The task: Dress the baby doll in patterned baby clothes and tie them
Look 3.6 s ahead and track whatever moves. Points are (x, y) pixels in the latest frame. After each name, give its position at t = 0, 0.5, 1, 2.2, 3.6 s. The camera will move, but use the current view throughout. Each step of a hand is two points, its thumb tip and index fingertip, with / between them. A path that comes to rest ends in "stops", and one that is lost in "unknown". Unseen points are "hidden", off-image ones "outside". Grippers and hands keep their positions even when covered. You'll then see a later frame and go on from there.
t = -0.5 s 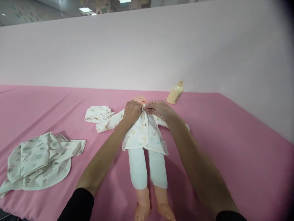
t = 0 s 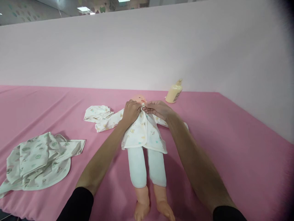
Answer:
right hand: (144, 105)/(145, 107) (147, 106)/(144, 107) (144, 106)/(145, 108) (142, 106)/(136, 107) (144, 106)/(137, 105)

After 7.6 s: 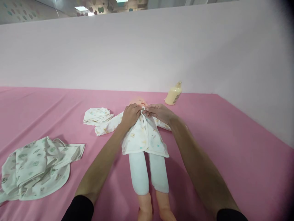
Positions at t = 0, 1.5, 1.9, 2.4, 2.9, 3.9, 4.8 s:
left hand: (141, 109)/(141, 113) (139, 108)/(136, 113) (137, 109)/(133, 113) (137, 111)/(133, 114) (138, 111)/(137, 116) (136, 105)/(136, 107) unknown
right hand: (146, 109)/(145, 110) (140, 111)/(142, 111) (140, 112)/(141, 113) (140, 113)/(141, 113) (140, 114)/(143, 113) (143, 108)/(146, 110) (143, 119)/(150, 118)

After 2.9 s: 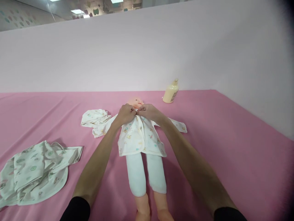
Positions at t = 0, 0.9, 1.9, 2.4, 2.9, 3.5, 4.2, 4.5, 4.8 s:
left hand: (134, 112)/(133, 116) (132, 105)/(132, 108) unknown
right hand: (136, 114)/(139, 113) (137, 108)/(140, 110) (138, 119)/(145, 118) (142, 120)/(145, 119) (145, 118)/(146, 119) (143, 116)/(144, 116) (144, 118)/(144, 116) (144, 117)/(146, 115) (145, 115)/(147, 114)

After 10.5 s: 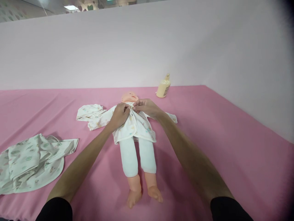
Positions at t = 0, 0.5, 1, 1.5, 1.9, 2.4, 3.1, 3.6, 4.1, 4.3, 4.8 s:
right hand: (132, 110)/(134, 107) (133, 110)/(134, 108) (133, 110)/(134, 108) (134, 110)/(133, 109) (134, 109)/(132, 110) (134, 105)/(132, 105) (130, 110)/(130, 109) (131, 109)/(131, 112) (133, 118)/(137, 121) (131, 120)/(135, 121) (133, 120)/(134, 120)

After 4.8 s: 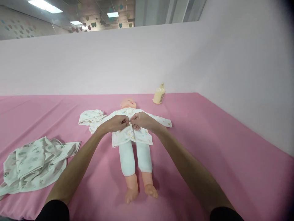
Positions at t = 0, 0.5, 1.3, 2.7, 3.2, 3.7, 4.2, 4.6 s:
left hand: (126, 125)/(128, 127) (128, 123)/(127, 122) (125, 120)/(127, 119) (127, 120)/(129, 120) (128, 121)/(131, 122) stops
right hand: (131, 124)/(132, 124) (131, 121)/(131, 121) (129, 121)/(130, 118) (128, 117)/(133, 121) (130, 116)/(135, 120) (130, 116)/(133, 120) (130, 116)/(132, 120) (129, 120)/(130, 120)

